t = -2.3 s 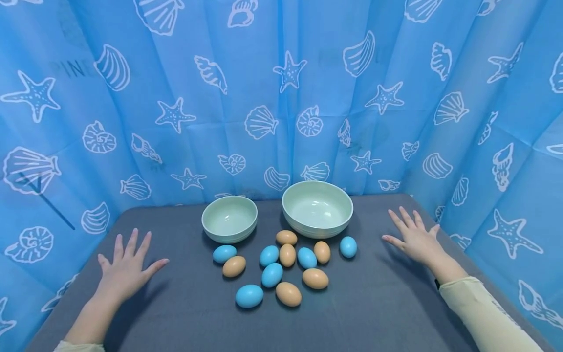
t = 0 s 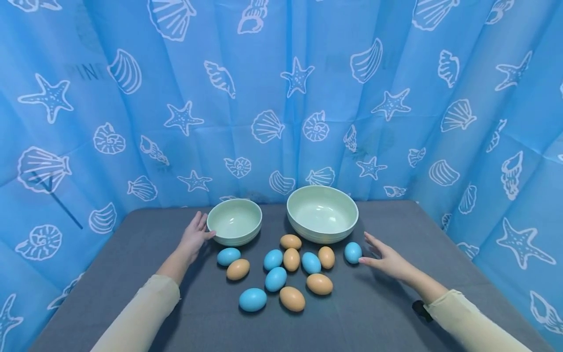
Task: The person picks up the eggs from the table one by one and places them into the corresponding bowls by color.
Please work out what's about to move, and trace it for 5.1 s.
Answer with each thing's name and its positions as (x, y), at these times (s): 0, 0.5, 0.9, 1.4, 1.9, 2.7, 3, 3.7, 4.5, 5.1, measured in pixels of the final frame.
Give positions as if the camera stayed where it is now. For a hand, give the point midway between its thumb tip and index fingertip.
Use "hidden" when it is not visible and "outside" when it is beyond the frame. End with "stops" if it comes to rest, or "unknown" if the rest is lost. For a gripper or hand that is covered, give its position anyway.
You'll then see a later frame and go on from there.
blue egg: (353, 252) (353, 252) (353, 252) (353, 253) (358, 255) (351, 247) (345, 239) (321, 222) (309, 212) (291, 212)
right hand: (367, 245) (361, 247) (357, 248) (357, 252) (362, 253) (357, 246) (349, 238) (326, 219) (315, 209) (297, 208)

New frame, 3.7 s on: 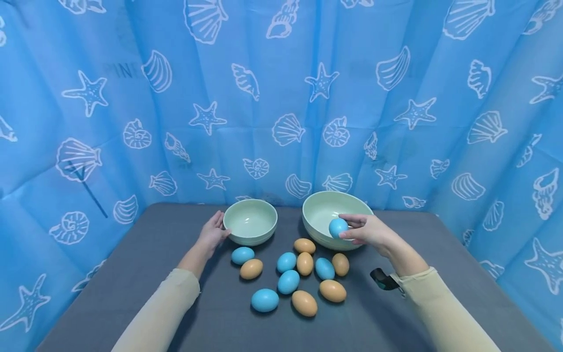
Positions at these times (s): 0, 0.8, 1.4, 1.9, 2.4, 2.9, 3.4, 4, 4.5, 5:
blue egg: (338, 228) (328, 218) (308, 216) (291, 213) (275, 211) (261, 216) (251, 218) (243, 220) (236, 230) (250, 223)
right hand: (343, 225) (333, 214) (314, 212) (298, 210) (282, 208) (268, 213) (257, 217) (248, 220) (246, 226) (260, 208)

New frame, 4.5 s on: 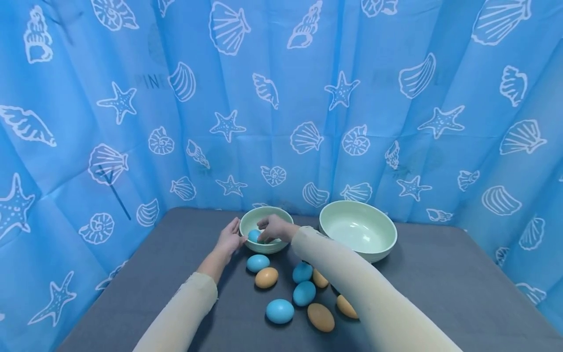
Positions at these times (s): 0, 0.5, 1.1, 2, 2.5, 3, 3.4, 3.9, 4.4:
blue egg: (254, 236) (269, 230) stops
blue egg: (342, 281) (342, 281) (342, 281) (342, 281) (342, 281) (342, 281) (342, 276) (341, 267) (342, 255)
right hand: (262, 233) (277, 215) (314, 213) (346, 241) (348, 267) (345, 274) (344, 276) (344, 268) (345, 255)

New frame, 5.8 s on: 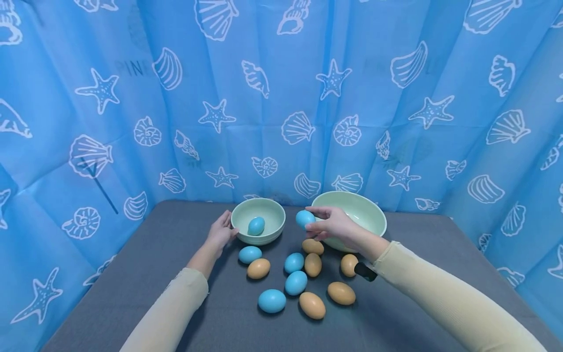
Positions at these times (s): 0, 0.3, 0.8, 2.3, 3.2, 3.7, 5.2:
blue egg: (305, 219) (296, 216) (281, 217) (250, 228) (249, 230) stops
right hand: (311, 217) (302, 213) (286, 214) (255, 227) (256, 225) (284, 218) (295, 259)

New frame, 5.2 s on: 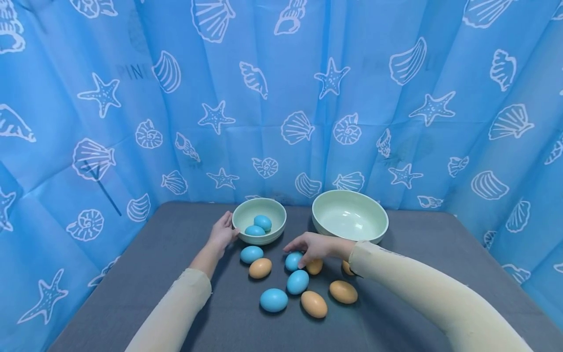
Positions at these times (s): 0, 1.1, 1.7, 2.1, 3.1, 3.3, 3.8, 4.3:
blue egg: (294, 261) (291, 242) (286, 228) (280, 223) (266, 226) (264, 228) stops
right hand: (296, 259) (294, 240) (289, 225) (284, 220) (269, 222) (267, 226) (265, 229) (271, 218)

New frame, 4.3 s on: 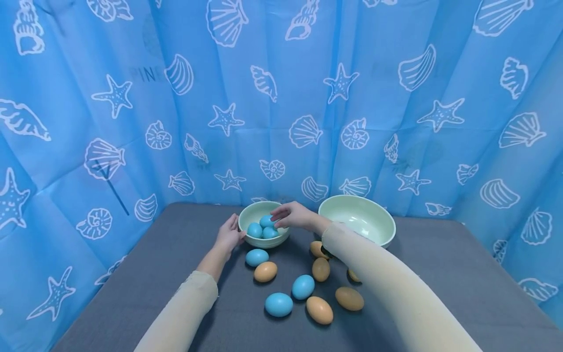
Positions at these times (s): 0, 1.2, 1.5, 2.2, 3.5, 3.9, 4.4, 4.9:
blue egg: (303, 286) (303, 286) (303, 286) (303, 286) (300, 284) (298, 277) (295, 260) (291, 247)
right hand: (278, 220) (295, 243) (297, 253) (300, 273) (297, 281) (295, 271) (293, 254) (290, 239)

